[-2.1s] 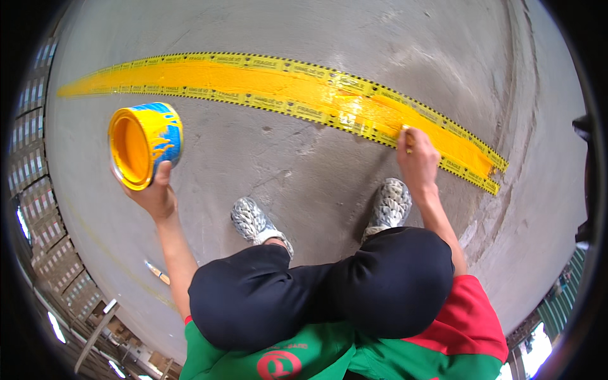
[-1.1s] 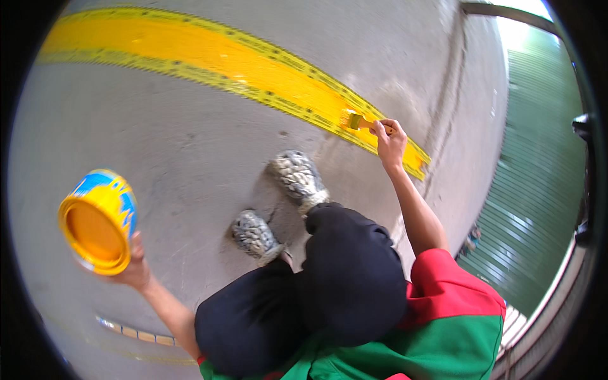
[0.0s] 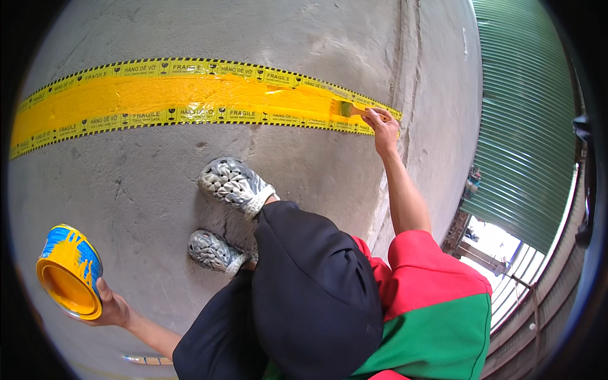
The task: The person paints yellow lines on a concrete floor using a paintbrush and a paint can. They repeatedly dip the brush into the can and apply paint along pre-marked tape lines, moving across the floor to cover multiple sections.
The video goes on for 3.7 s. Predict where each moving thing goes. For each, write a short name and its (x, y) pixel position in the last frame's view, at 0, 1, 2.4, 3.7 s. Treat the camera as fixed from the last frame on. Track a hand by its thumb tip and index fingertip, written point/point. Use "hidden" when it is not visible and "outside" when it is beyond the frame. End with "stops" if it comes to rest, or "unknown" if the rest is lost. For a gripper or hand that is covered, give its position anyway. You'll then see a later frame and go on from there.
yellow and blue paint can: (70, 272) (81, 282) hidden hidden
orange-handled paintbrush: (355, 111) (381, 114) hidden hidden
left hand: (90, 276)/(61, 288) (106, 284)/(69, 298) unknown
right hand: (377, 112)/(375, 110) (392, 115)/(391, 114) unknown

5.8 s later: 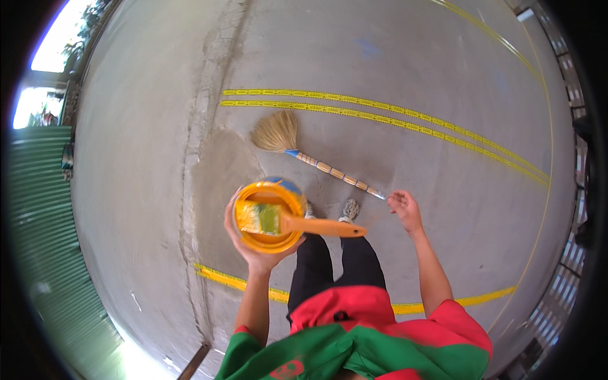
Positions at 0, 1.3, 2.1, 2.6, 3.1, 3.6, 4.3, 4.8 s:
yellow and blue paint can: (271, 215) (295, 144) (538, 199) (559, 215) (575, 211) (582, 194) (586, 173) hidden
orange-handled paintbrush: (296, 223) (306, 162) (533, 210) (555, 225) (572, 217) (581, 201) (584, 179) hidden
straw broom: (313, 162) (373, 198) (455, 285) (499, 275) (518, 266) (566, 223) (578, 197) (558, 184)
left hand: (303, 238)/(233, 200) (306, 164)/(277, 119) (530, 221)/(543, 178) (552, 227)/(565, 205) (571, 220)/(578, 199) (580, 204)/(583, 183) (584, 182)/(587, 166) unknown
right hand: (389, 203)/(392, 193) (379, 279)/(380, 282) (426, 293)/(424, 297) (480, 277)/(477, 280) (509, 268)/(508, 270) (552, 235)/(551, 236) (566, 207)/(566, 208) (560, 201)/(557, 197)

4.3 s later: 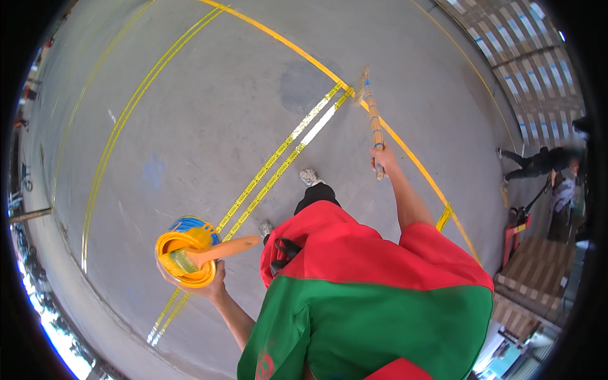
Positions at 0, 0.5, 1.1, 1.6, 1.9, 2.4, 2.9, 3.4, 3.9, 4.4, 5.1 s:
yellow and blue paint can: (187, 252) (190, 226) (185, 227) (183, 237) (186, 249) (215, 291) (237, 306) (243, 311) (226, 303) (224, 311) (210, 317)
orange-handled paintbrush: (209, 254) (208, 233) (200, 233) (194, 241) (198, 251) (227, 281) (242, 293) (246, 298) (231, 287) (226, 295) (208, 298)
straw broom: (372, 112) (298, 159) (339, 91) (302, 127) (307, 107) (229, 201) (256, 157) (205, 218) (263, 142) (197, 211) (260, 112)
left hand: (220, 255)/(158, 258) (228, 222)/(156, 240) (222, 227)/(154, 248) (215, 232)/(158, 258) (213, 244)/(166, 274) (232, 275)/(205, 313) (246, 288)/(234, 328) (248, 292)/(243, 333) (233, 282)/(228, 327) (229, 290)/(228, 334) (212, 293)/(216, 340)
right hand: (370, 153)/(374, 147) (329, 180)/(324, 172) (376, 130)/(372, 113) (360, 146)/(350, 131) (345, 130)/(339, 118) (260, 202)/(255, 193) (285, 164)/(279, 156) (238, 202)/(229, 199) (282, 105)/(273, 108) (220, 179)/(209, 181) (264, 103)/(264, 100)

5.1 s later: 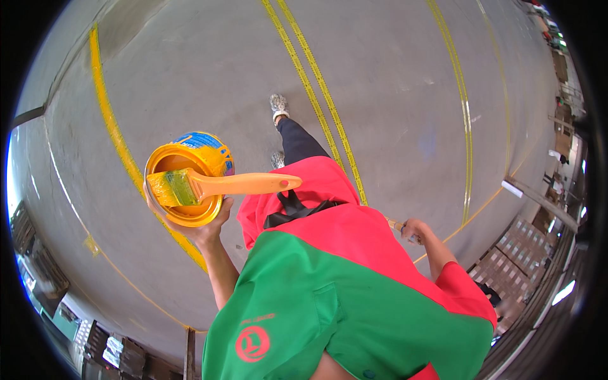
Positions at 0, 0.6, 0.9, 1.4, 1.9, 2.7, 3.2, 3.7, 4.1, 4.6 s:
yellow and blue paint can: (188, 180) (182, 173) (179, 145) (152, 128) (152, 97) (148, 39) (155, 6) outside outside outside
orange-handled paintbrush: (220, 185) (217, 179) (216, 149) (186, 129) (183, 96) (182, 35) (183, 0) outside outside outside
straw broom: (395, 225) (309, 59) (352, 131) (327, 77) (353, 102) (301, 13) (336, 66) outside (318, 29) outside
left hand: (229, 194)/(149, 181) (227, 187)/(136, 181) (224, 162)/(137, 149) (195, 139)/(112, 137) (189, 107)/(115, 104) (189, 39)/(108, 51) (187, 6)/(122, 16) outside outside unknown
right hand: (401, 235)/(403, 234) (356, 118)/(359, 94) (398, 169)/(397, 153) (349, 92)/(349, 81) (388, 114)/(384, 100) (333, 14)/(332, 1) (355, 28)/(356, 29) outside outside outside

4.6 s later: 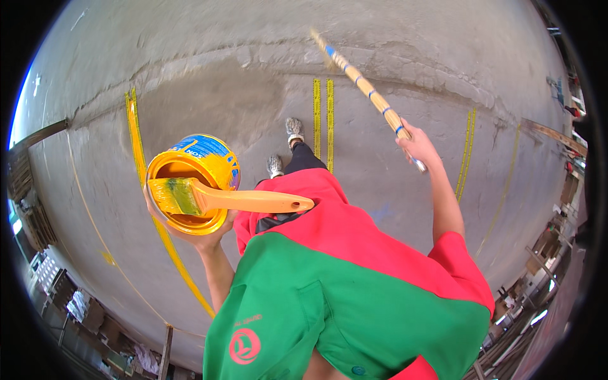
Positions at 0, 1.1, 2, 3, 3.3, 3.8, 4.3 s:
yellow and blue paint can: (192, 185) (208, 170) (273, 167) outside outside outside outside
orange-handled paintbrush: (226, 199) (244, 189) (273, 194) outside outside outside outside
straw broom: (356, 78) (353, 109) (407, 146) stops
left hand: (234, 204)/(147, 188) (251, 200)/(155, 158) (260, 210)/(282, 114) outside outside outside outside
right hand: (399, 142)/(401, 120) (389, 170)/(394, 149) (272, 240)/(273, 238) outside outside outside outside

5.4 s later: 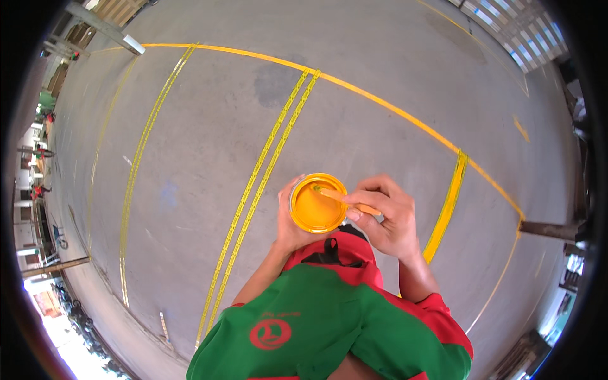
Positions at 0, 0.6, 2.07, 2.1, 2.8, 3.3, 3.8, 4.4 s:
yellow and blue paint can: (318, 202) (299, 79) outside (276, 3) (289, 66) (291, 71) stops
orange-handled paintbrush: (344, 198) (313, 40) outside outside (286, 71) (287, 82) stops
left hand: (335, 225)/(299, 179) (315, 99)/(281, 65) (262, 5)/outside (262, 8)/outside (280, 68)/(298, 62) (283, 76)/(300, 66) stops
right hand: (347, 213)/(345, 196) (314, 56)/(313, 37) outside outside (282, 72)/(285, 75) (285, 86)/(288, 86) stops

